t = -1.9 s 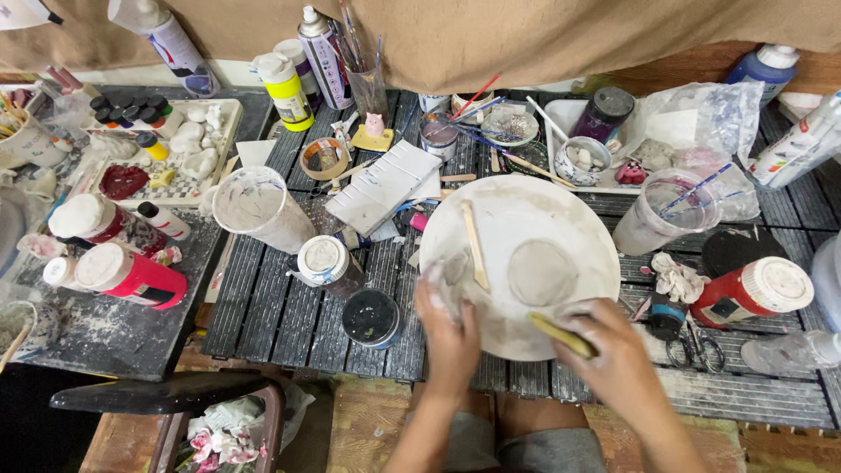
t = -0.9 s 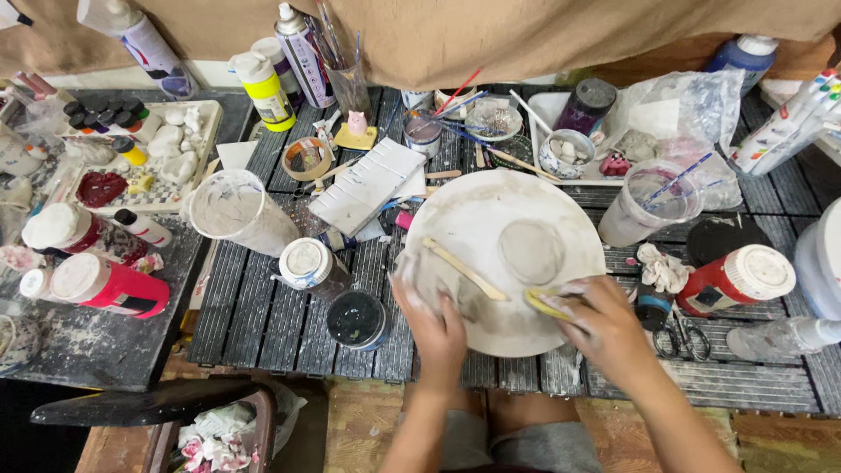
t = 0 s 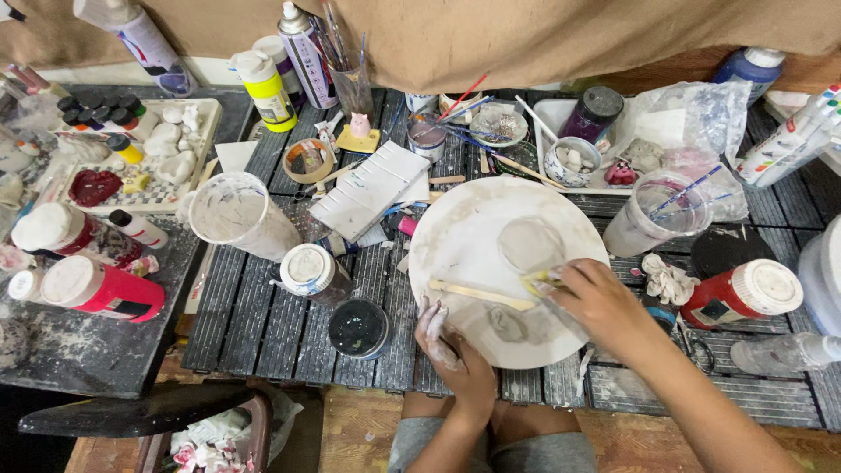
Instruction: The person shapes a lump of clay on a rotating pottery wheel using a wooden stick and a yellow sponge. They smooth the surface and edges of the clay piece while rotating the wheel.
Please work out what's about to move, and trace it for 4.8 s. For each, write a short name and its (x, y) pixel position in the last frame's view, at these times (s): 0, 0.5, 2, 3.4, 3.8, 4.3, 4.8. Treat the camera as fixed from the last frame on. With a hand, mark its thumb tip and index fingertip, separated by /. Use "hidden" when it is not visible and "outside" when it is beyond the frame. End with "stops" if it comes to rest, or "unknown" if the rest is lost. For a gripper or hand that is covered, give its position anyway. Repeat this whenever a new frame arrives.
yellow sponge: (540, 281) (545, 297) (551, 331) (579, 246) (569, 179) (557, 221) (557, 221)
flat gray clay disc: (531, 246) (534, 253) (537, 257) (530, 280) (526, 281) (509, 284) (508, 284)
left hand: (454, 335)/(443, 309) (433, 309)/(398, 287) (447, 314)/(412, 294) (439, 276)/(433, 241) (431, 277)/(441, 249) (476, 305)/(474, 278) (490, 329)/(496, 285)
right hand: (569, 307)/(549, 289) (553, 322)/(551, 310) (554, 320)/(553, 312) (573, 267)/(563, 234) (581, 228)/(576, 204) (552, 311)/(568, 257) (522, 339)/(527, 277)

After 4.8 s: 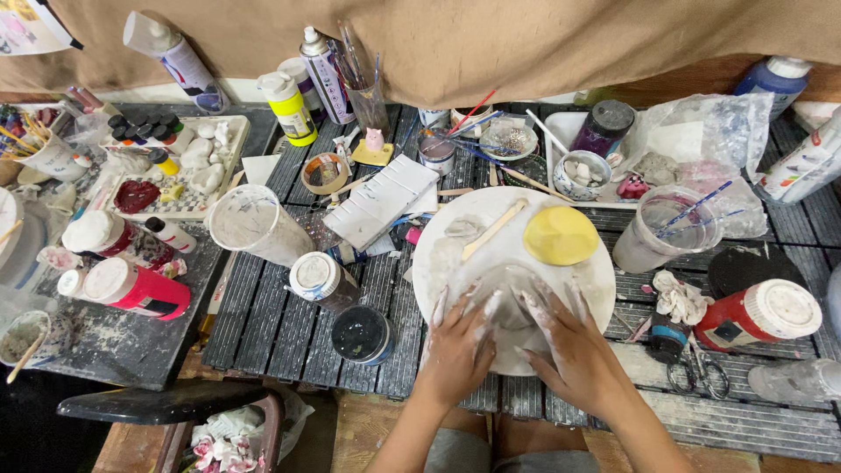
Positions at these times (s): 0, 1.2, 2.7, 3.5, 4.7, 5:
yellow sponge: (560, 235) (563, 255) (499, 282) (504, 308) (537, 313) (537, 284)
left hand: (492, 341)/(497, 298) (467, 327)/(458, 283) (469, 324)/(432, 278) (470, 327)/(435, 275) (473, 329)/(449, 282) (472, 329)/(456, 284)
right hand: (523, 353)/(527, 291) (558, 280)/(573, 235) (509, 296)/(497, 274) (519, 322)/(493, 313) (542, 334)/(523, 311) (550, 302)/(534, 279)

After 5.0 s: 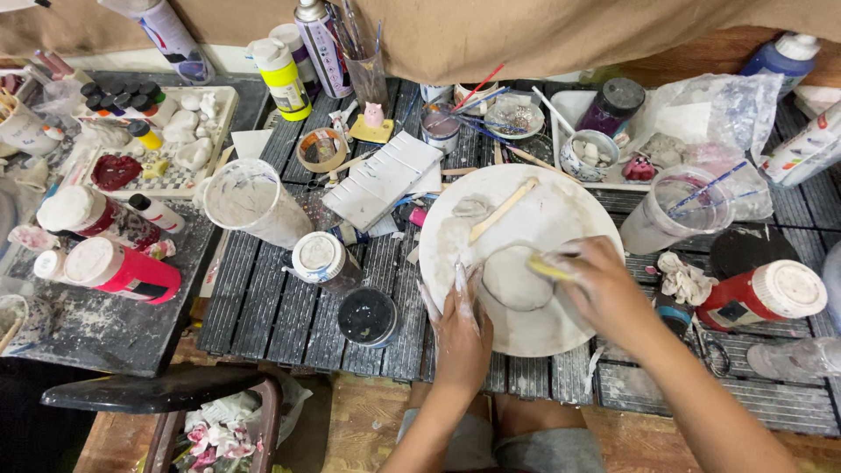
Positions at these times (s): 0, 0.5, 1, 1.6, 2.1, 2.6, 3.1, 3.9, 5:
yellow sponge: (549, 268) (525, 260) (535, 255) (528, 266) (544, 259) (541, 278) (519, 308) (567, 312) (546, 305)
right hand: (560, 286)/(546, 263) (533, 271)/(520, 254) (555, 275)/(529, 247) (535, 280)/(519, 257) (552, 270)/(537, 253) (551, 290)/(524, 282) (544, 320)/(515, 307) (572, 327)/(558, 321) (568, 324)/(552, 322)

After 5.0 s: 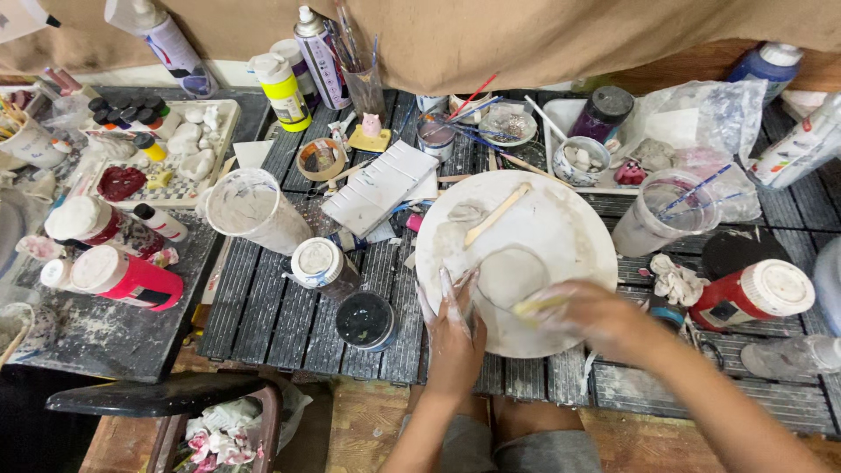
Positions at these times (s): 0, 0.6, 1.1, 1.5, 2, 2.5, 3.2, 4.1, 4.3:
yellow sponge: (539, 305) (567, 295) (554, 307) (544, 307) (548, 299) (534, 308) (530, 304) (502, 309) (516, 320)
left hand: (475, 315)/(461, 269) (480, 320)/(462, 272) (476, 319)/(455, 273) (475, 319)/(462, 274) (480, 320)/(468, 279) (482, 321)/(469, 284) (482, 318)/(472, 276) (485, 320)/(479, 292) (484, 320)/(459, 287)
right hand: (560, 322)/(545, 321) (582, 323)/(563, 313) (567, 316)/(559, 307) (560, 321)/(548, 313) (574, 315)/(559, 294) (563, 331)/(543, 320) (544, 328)/(530, 303) (518, 334)/(503, 305) (534, 341)/(512, 317)

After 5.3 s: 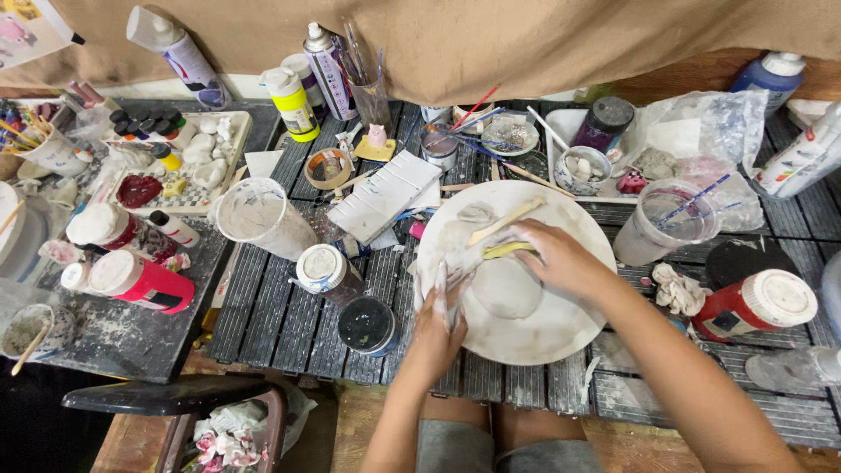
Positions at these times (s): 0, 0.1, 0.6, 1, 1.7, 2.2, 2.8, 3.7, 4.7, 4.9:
yellow sponge: (507, 248) (519, 250) (589, 287) (553, 328) (592, 238) (583, 275) (543, 311) (533, 313) (495, 303) (529, 312)
flat gray clay disc: (507, 286) (504, 286) (512, 288) (512, 288) (514, 286) (500, 281) (496, 281) (496, 280) (489, 276) (497, 279)
left hand: (462, 319)/(437, 269) (459, 319)/(438, 265) (465, 321)/(450, 276) (482, 326)/(473, 286) (468, 317)/(450, 285) (442, 298)/(400, 266) (446, 310)/(414, 283) stops
right hand: (515, 255)/(506, 230) (527, 259)/(518, 234) (587, 284)/(593, 257) (545, 322)/(559, 304) (589, 253)/(600, 225) (569, 295)/(574, 264) (535, 334)/(525, 312) (538, 329)/(518, 309) (511, 317)/(500, 301) (518, 319)/(505, 306)

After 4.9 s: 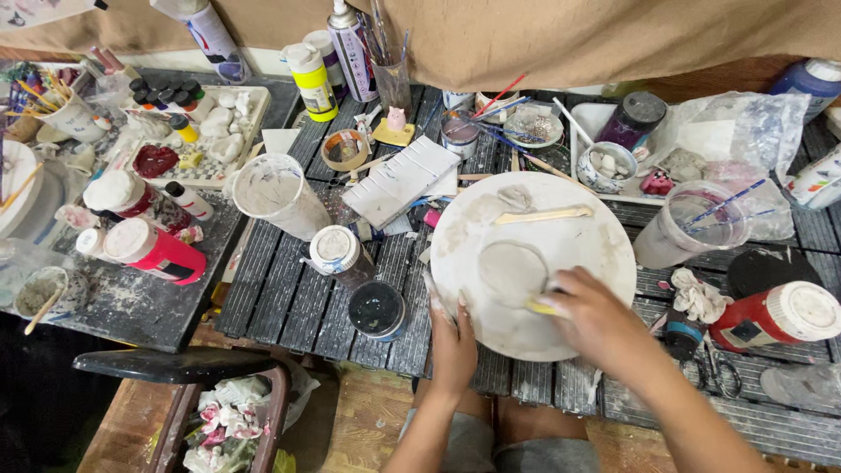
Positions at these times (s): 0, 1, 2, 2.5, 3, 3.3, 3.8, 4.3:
yellow sponge: (544, 307) (507, 323) (554, 312) (572, 297) (543, 217) (506, 209) (551, 277) (580, 266)
flat gray clay disc: (513, 272) (516, 272) (526, 277) (521, 277) (502, 248) (499, 248) (505, 256) (512, 265)
left hand: (461, 303)/(432, 273) (476, 318)/(435, 296) (509, 343)/(457, 319) (458, 314)/(429, 288) (444, 266)/(425, 237) (438, 269)/(423, 239) (465, 300)/(432, 270) (446, 287)/(430, 256)
right hand: (532, 314)/(519, 300) (532, 340)/(523, 324) (550, 330)/(558, 315) (565, 317)/(561, 299) (542, 225)/(538, 204) (513, 215)/(501, 204) (546, 273)/(548, 261) (579, 266)/(580, 251)

